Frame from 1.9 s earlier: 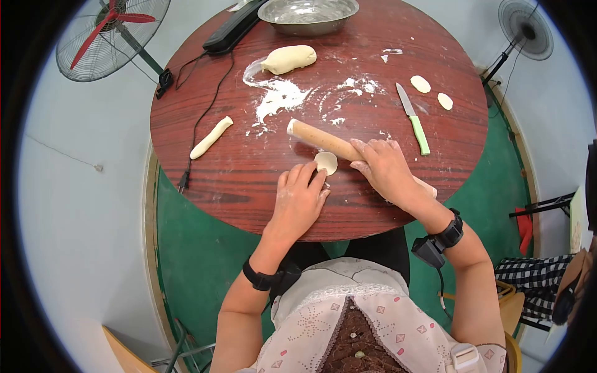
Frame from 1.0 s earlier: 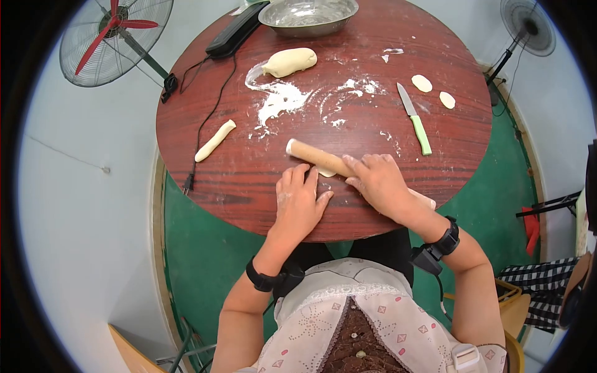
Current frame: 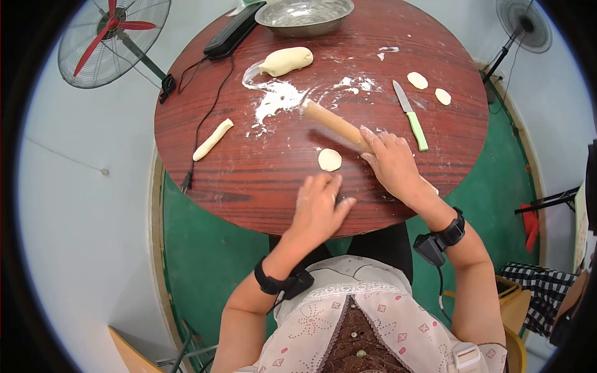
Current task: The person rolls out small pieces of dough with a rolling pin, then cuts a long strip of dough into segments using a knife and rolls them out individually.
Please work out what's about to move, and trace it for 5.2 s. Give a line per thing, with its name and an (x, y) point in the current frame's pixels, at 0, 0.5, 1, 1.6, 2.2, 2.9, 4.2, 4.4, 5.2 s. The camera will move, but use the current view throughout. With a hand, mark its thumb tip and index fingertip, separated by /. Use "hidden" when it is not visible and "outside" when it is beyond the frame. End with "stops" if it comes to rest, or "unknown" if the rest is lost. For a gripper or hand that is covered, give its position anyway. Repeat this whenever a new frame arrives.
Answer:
wooden rolling pin: (372, 146) (364, 171) (364, 166) (357, 181) (383, 148) (396, 154) (370, 166) (367, 158) (376, 147)
round flat dough piece: (329, 159) (332, 168) (334, 165) (332, 164) (333, 168) (326, 192) (327, 160) (328, 156) (330, 156)
left hand: (346, 200)/(337, 177) (337, 191)/(328, 167) (336, 192)/(329, 172) (304, 182)/(297, 166) (319, 172)/(314, 156) (326, 184)/(322, 178) (329, 187)/(320, 165) (330, 189)/(320, 166) (333, 185)/(329, 159)
right hand: (365, 156)/(363, 127) (354, 181)/(352, 157) (357, 171)/(353, 153) (350, 193)/(345, 173) (375, 157)/(377, 134) (385, 157)/(389, 138) (362, 175)/(360, 150) (358, 155)/(357, 133) (362, 154)/(361, 127)

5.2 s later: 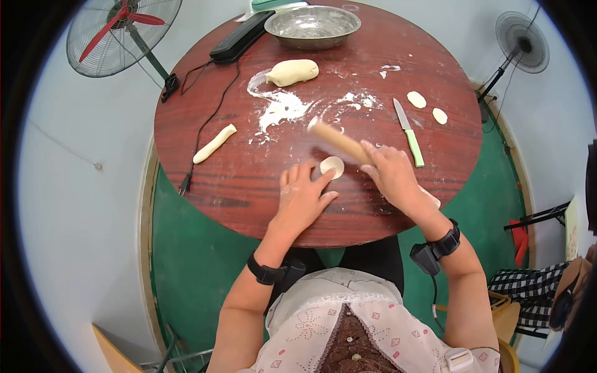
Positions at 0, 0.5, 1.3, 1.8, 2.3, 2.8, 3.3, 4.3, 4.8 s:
wooden rolling pin: (377, 161) (363, 167) (368, 184) (366, 183) (357, 176) (349, 180) (364, 160) (350, 156) (364, 171)
round flat dough piece: (332, 168) (328, 168) (333, 176) (332, 174) (314, 177) (313, 167) (314, 165) (314, 163) (334, 172)
left hand: (333, 196)/(331, 171) (333, 200)/(331, 180) (327, 205)/(332, 184) (338, 210)/(335, 185) (324, 208)/(319, 184) (325, 202)/(316, 184) (302, 189)/(310, 172) (318, 196)/(305, 171) (343, 213)/(333, 177)
right hand: (363, 167)/(364, 141) (351, 166)/(351, 143) (353, 188)/(349, 165) (345, 197)/(352, 163) (340, 186)/(337, 161) (328, 190)/(327, 165) (348, 164)/(353, 145) (335, 161)/(333, 135) (355, 179)/(354, 154)

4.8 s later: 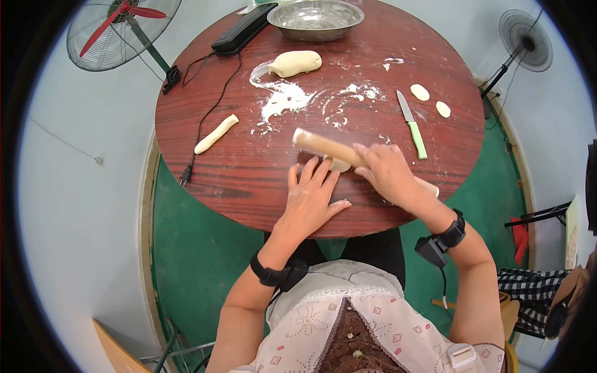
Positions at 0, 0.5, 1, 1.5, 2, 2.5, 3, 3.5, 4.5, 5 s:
wooden rolling pin: (368, 161) (361, 168) (373, 144) (369, 156) (374, 149) (405, 147) (405, 147) (405, 147) (358, 138) (380, 127)
round flat dough piece: (337, 162) (336, 152) (338, 153) (337, 162) (337, 162) (339, 161) (317, 113) (331, 112) (332, 120) (338, 128)
left hand: (346, 204)/(336, 167) (348, 199)/(334, 170) (363, 195)/(347, 160) (352, 206)/(340, 175) (341, 199)/(331, 169) (335, 159)/(330, 151) (324, 109)/(318, 108) (345, 147)/(324, 110) (345, 168)/(329, 135) (352, 166)/(343, 134)
right hand: (358, 169)/(357, 145) (343, 188)/(351, 154) (362, 153)/(359, 127) (352, 153)/(359, 127) (360, 154)/(366, 135) (389, 142)/(400, 129) (389, 145)/(399, 128) (389, 145)/(399, 128) (336, 143)/(347, 115) (369, 131)/(375, 112)

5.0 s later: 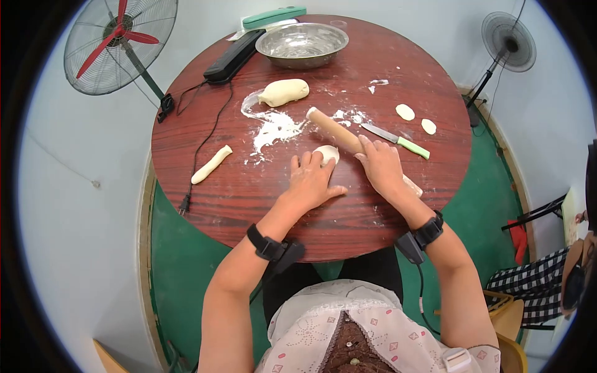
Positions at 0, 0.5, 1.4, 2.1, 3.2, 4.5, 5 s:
wooden rolling pin: (367, 151) (361, 169) (355, 189) (360, 167) (348, 190) (358, 184) (370, 168)
round flat dough piece: (326, 156) (330, 171) (332, 179) (333, 172) (323, 180) (331, 184) (325, 183)
left hand: (342, 191)/(332, 161) (342, 217)/(333, 185) (329, 223)/(325, 193) (352, 213)/(333, 177) (345, 232)/(330, 200) (342, 229)/(329, 195) (326, 216)/(322, 190)
right hand: (357, 156)/(361, 137) (353, 163)/(357, 142) (346, 194)/(345, 169) (351, 173)/(353, 151) (339, 201)/(338, 173) (344, 197)/(348, 167) (360, 175)/(361, 156)

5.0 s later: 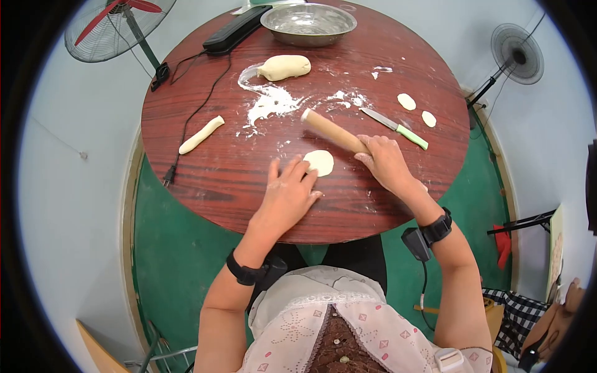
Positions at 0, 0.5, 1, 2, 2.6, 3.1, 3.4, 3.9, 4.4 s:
wooden rolling pin: (368, 151) (346, 150) (356, 142) (342, 148) (351, 164) (348, 171) (351, 159) (360, 204) (366, 201)
left hand: (318, 197)/(316, 169) (337, 208)/(328, 180) (336, 207)/(330, 176) (335, 205)/(319, 171) (333, 207)/(327, 179) (307, 188)/(301, 176) (304, 186)/(299, 174) (304, 154)/(296, 140) (328, 160)/(320, 151)
right hand: (356, 157)/(359, 139) (333, 147)/(337, 128) (349, 150)/(350, 128) (331, 150)/(333, 126) (344, 170)/(337, 149) (335, 192)/(336, 159) (332, 168)/(342, 135) (362, 211)/(359, 194) (356, 212)/(365, 189)

